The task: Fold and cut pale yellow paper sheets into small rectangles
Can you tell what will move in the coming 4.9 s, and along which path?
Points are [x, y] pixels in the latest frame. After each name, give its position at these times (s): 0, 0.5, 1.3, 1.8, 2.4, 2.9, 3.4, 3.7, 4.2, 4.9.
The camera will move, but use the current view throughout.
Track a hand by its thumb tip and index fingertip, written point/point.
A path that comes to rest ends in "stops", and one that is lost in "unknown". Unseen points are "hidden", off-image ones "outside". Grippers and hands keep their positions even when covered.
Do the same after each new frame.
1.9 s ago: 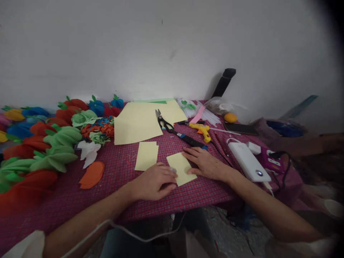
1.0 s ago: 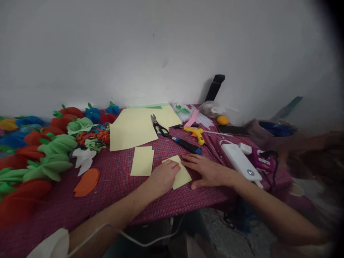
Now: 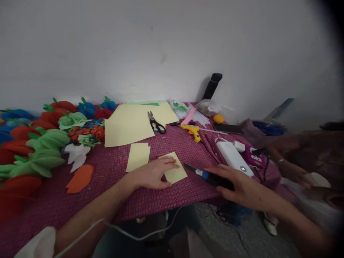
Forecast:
blue and black utility knife: [212, 178] [206, 200] [208, 193] [205, 190] [206, 189] [199, 184] [199, 182] [195, 179] [197, 177] [196, 175]
left hand: [172, 186]/[181, 169] [166, 182]/[175, 177] [173, 179]/[172, 180] [178, 173]/[184, 171] [174, 174]/[184, 167] unknown
right hand: [221, 188]/[206, 170] [218, 211]/[198, 189] [222, 204]/[202, 183] [214, 201]/[199, 181] [216, 199]/[200, 179] [208, 193]/[195, 175] [207, 190]/[195, 173] [203, 187]/[191, 170] [205, 187]/[194, 170] [203, 184]/[192, 167]

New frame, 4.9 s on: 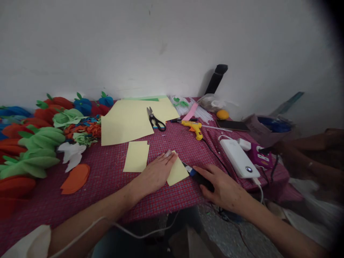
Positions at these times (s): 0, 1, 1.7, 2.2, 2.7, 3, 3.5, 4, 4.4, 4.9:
blue and black utility knife: [197, 176] [196, 172] [194, 167] [190, 164] [196, 155] [179, 138] [164, 132] stops
pale yellow paper piece: [174, 168] [174, 168] [175, 169] [174, 169] [174, 168] [172, 168] [170, 168] [161, 156] [149, 150] [125, 128]
pale yellow paper piece: hidden hidden hidden hidden hidden hidden hidden hidden [161, 150] [168, 142]
left hand: [168, 168]/[178, 156] [167, 168]/[178, 154] [167, 167]/[178, 153] [167, 168]/[179, 154] [169, 165]/[178, 150] [155, 150]/[163, 135] [150, 147]/[157, 136] [148, 140]/[152, 133] [151, 138]/[155, 145] [120, 125]/[128, 130]
right hand: [205, 185]/[194, 167] [201, 180]/[193, 164] [199, 176]/[191, 160] [194, 173]/[186, 158] [201, 163]/[195, 148] [186, 144]/[183, 135] [172, 162]/[168, 150] [168, 151]/[170, 151] [162, 143]/[162, 146] [171, 138]/[168, 135]

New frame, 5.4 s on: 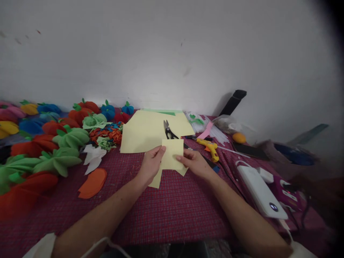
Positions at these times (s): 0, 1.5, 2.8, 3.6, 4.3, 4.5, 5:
pale yellow paper piece: [172, 154] [174, 161] [177, 158] [177, 159] [174, 162] [172, 161] [172, 159]
left hand: [165, 148]/[170, 149] [172, 156]/[171, 152] [176, 161]/[177, 157] [176, 160]/[176, 160] [173, 158]/[172, 164] [171, 156]/[171, 162] [171, 155]/[171, 160]
right hand: [179, 156]/[175, 156] [186, 162]/[177, 158] [184, 152]/[182, 155] [184, 152]/[186, 159] [178, 157]/[179, 162] [177, 161]/[179, 165] [175, 164]/[175, 167]

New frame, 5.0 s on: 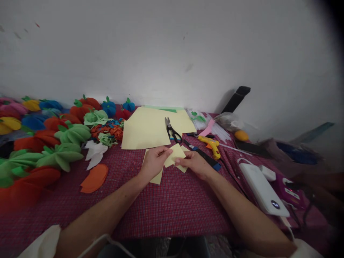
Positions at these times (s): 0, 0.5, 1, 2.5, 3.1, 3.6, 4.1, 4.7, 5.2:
pale yellow paper piece: [174, 156] [175, 156] [176, 154] [174, 151] [172, 150] [176, 149] [179, 146] [177, 149] [177, 150]
left hand: [172, 151]/[172, 157] [173, 151]/[174, 157] [173, 150]/[174, 157] [178, 159]/[180, 156] [176, 157]/[176, 154] [177, 157]/[176, 158] [176, 155]/[177, 154] [178, 159]/[178, 161] [175, 159]/[175, 162]
right hand: [176, 160]/[177, 164] [172, 164]/[172, 167] [169, 167]/[170, 173] [180, 157]/[181, 163] [184, 153]/[184, 157] [184, 153]/[186, 159] [188, 149]/[189, 155] [181, 157]/[183, 160] [185, 156]/[183, 155]

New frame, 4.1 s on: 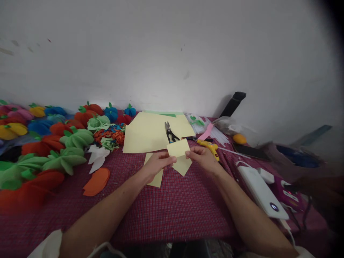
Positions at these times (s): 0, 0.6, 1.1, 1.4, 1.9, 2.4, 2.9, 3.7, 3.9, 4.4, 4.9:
pale yellow paper piece: [178, 149] [176, 153] [176, 153] [174, 158] [173, 158] [187, 146] [174, 156] [172, 154] [172, 158] [180, 152] [175, 161]
left hand: [176, 158]/[176, 157] [177, 162]/[177, 164] [175, 162]/[174, 165] [177, 165]/[177, 160] [175, 165]/[175, 165] [168, 153]/[168, 157] [178, 164]/[178, 165] [175, 162]/[175, 162] [176, 165]/[177, 163] [171, 159]/[170, 165] [174, 159]/[170, 166]
right hand: [187, 152]/[188, 158] [180, 160]/[182, 163] [184, 159]/[183, 158] [181, 163]/[184, 164] [179, 165]/[180, 168] [191, 153]/[192, 157] [180, 162]/[182, 166] [186, 157]/[186, 159] [179, 163]/[180, 168] [185, 158]/[187, 163] [181, 161]/[180, 165]

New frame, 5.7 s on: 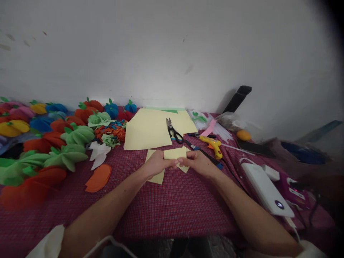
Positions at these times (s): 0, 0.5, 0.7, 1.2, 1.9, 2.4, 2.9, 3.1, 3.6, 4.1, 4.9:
pale yellow paper piece: [175, 155] [172, 153] [136, 151] [126, 158] stops
pale yellow paper piece: [185, 162] [185, 162] [185, 162] [184, 162] [178, 153] [175, 153] [177, 160] [177, 160] [177, 157] [176, 161] [174, 162]
left hand: [179, 162]/[178, 163] [172, 157]/[171, 163] [151, 147]/[148, 155] [118, 145]/[106, 134] [171, 146]/[176, 156] [172, 156]/[176, 157] [172, 156]/[176, 154] [171, 156]/[176, 155] [172, 155]/[177, 154] [170, 156]/[176, 154] [166, 157]/[168, 154]
right hand: [180, 160]/[181, 165] [182, 159]/[185, 164] [184, 156]/[186, 161] [183, 165]/[182, 157] [184, 157]/[177, 155] [184, 153]/[180, 151] [184, 156]/[179, 151] [184, 160]/[180, 155] [184, 156]/[178, 151] [185, 157]/[180, 156] [186, 159]/[178, 161]

